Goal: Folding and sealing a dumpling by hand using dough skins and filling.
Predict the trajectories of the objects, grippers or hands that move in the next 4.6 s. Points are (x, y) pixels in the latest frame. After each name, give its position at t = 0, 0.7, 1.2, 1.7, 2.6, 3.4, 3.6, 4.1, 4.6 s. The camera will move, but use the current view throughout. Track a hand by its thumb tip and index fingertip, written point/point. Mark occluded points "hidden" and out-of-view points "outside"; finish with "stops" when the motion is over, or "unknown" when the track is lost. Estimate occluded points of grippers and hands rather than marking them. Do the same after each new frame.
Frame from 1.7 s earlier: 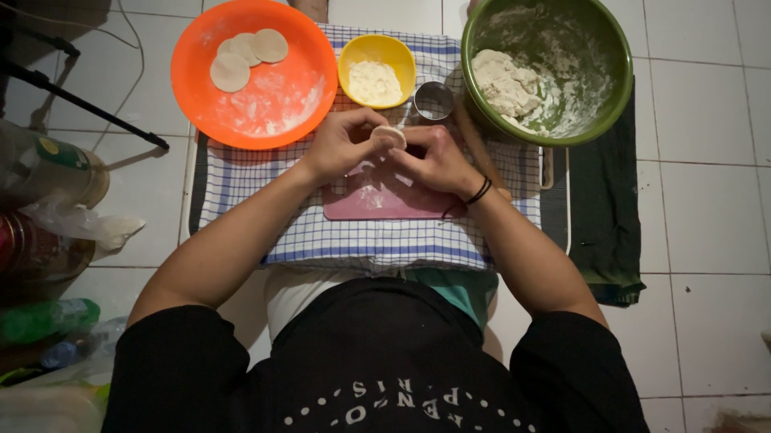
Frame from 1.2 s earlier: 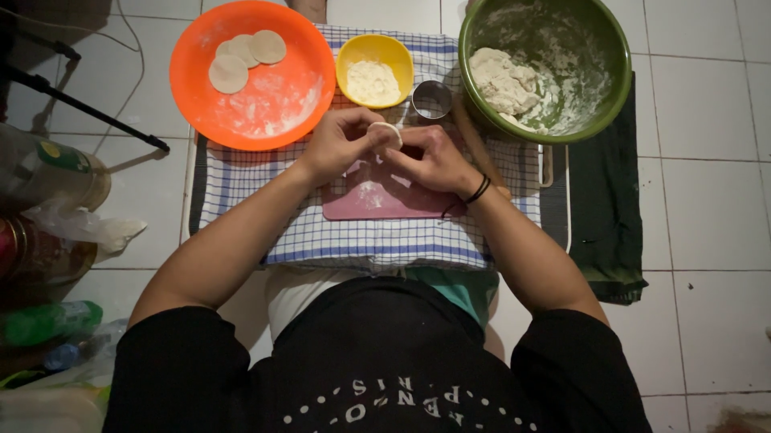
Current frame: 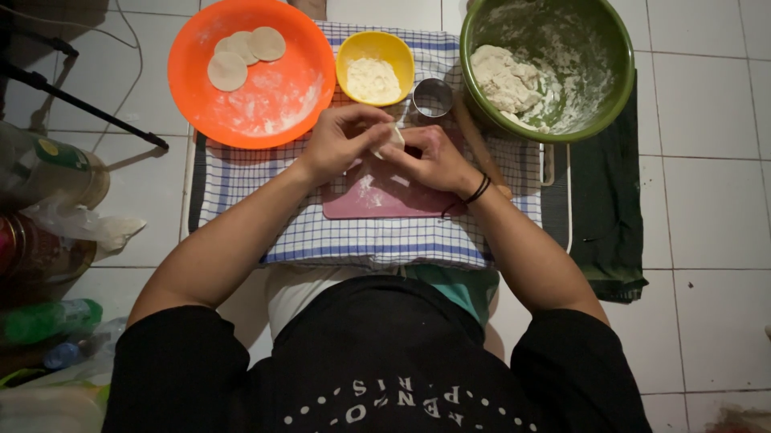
left hand: (392, 130)/(391, 119) (391, 137)/(391, 127) (393, 142)/(394, 133) (394, 146)/(397, 135) (390, 136)/(393, 130) (392, 133)/(395, 128) (379, 110)/(395, 111) (395, 140)/(396, 130) (389, 129)/(388, 122)

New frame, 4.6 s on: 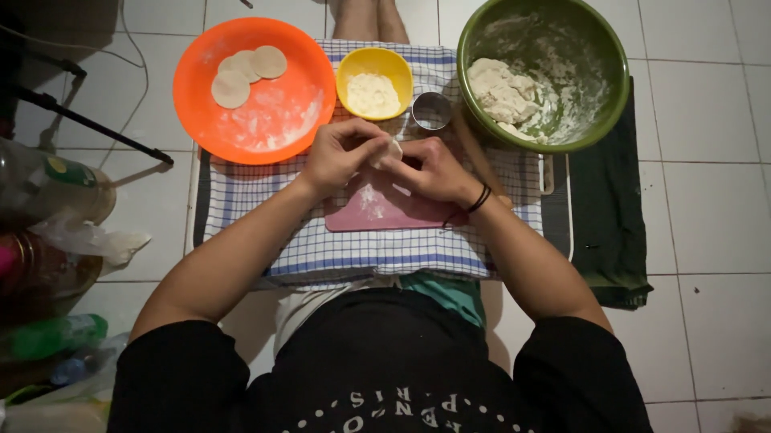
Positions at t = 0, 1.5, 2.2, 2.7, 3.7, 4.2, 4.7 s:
left hand: (387, 142)/(387, 136) (389, 146)/(392, 140) (393, 151)/(395, 144) (395, 156)/(397, 144) (389, 144)/(390, 140) stops

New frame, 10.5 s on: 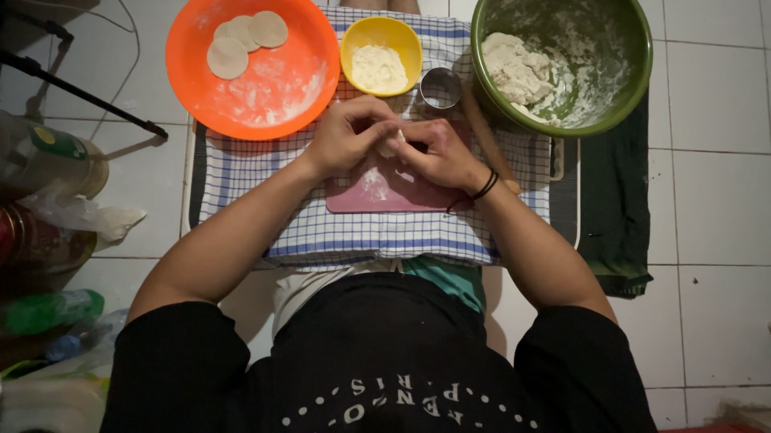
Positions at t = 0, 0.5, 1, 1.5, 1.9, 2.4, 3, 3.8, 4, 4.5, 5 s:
round white dumpling skin: (390, 143) (388, 145) (388, 137) (386, 128) (391, 125) (389, 142) (388, 143) (392, 140) stops
left hand: (398, 127)/(401, 124) (396, 131)/(399, 128) (392, 123)/(396, 124) (394, 121)/(395, 117) (391, 115)/(390, 112) (393, 122)/(394, 125) (394, 119)/(395, 124) (398, 129)/(400, 118) (394, 115)/(396, 104) (397, 121)/(398, 112) (397, 126)/(399, 115)

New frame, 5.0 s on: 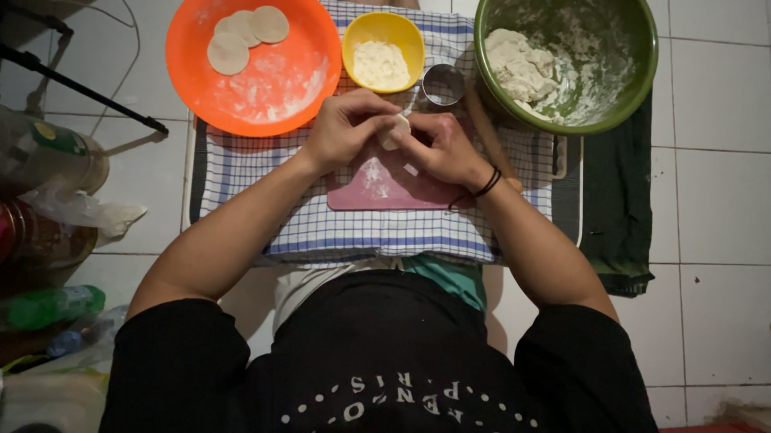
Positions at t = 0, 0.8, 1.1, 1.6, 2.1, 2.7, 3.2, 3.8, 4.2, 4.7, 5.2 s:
left hand: (398, 123)/(400, 112) (400, 125)/(400, 114) (395, 120)/(397, 112) (397, 126)/(396, 120) (400, 133)/(398, 127) (398, 128)/(398, 118) (396, 126)/(397, 119) (397, 128)/(393, 126) (397, 128)/(395, 126) (401, 130)/(399, 118) (404, 134)/(402, 126)
right hand: (391, 136)/(408, 151) (390, 141)/(404, 154) stops

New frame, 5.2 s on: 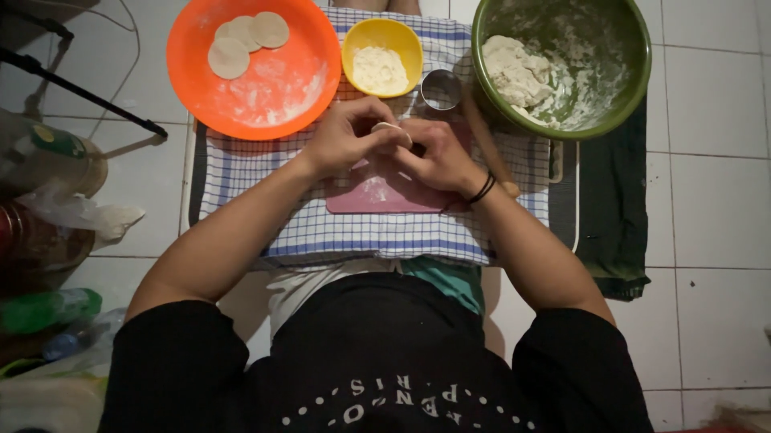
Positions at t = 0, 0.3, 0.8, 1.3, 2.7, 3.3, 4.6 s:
left hand: (403, 137)/(401, 129) (399, 135)/(397, 128) (396, 130)/(395, 122) (398, 133)/(393, 124) (396, 115)/(394, 125) (393, 123)/(393, 124) (392, 108)/(392, 111)
right hand: (385, 149)/(404, 159) (388, 148)/(405, 160) (379, 148)/(399, 159) (381, 151)/(398, 159) (392, 134)/(408, 151) (389, 142)/(404, 153) (397, 131)/(405, 145)

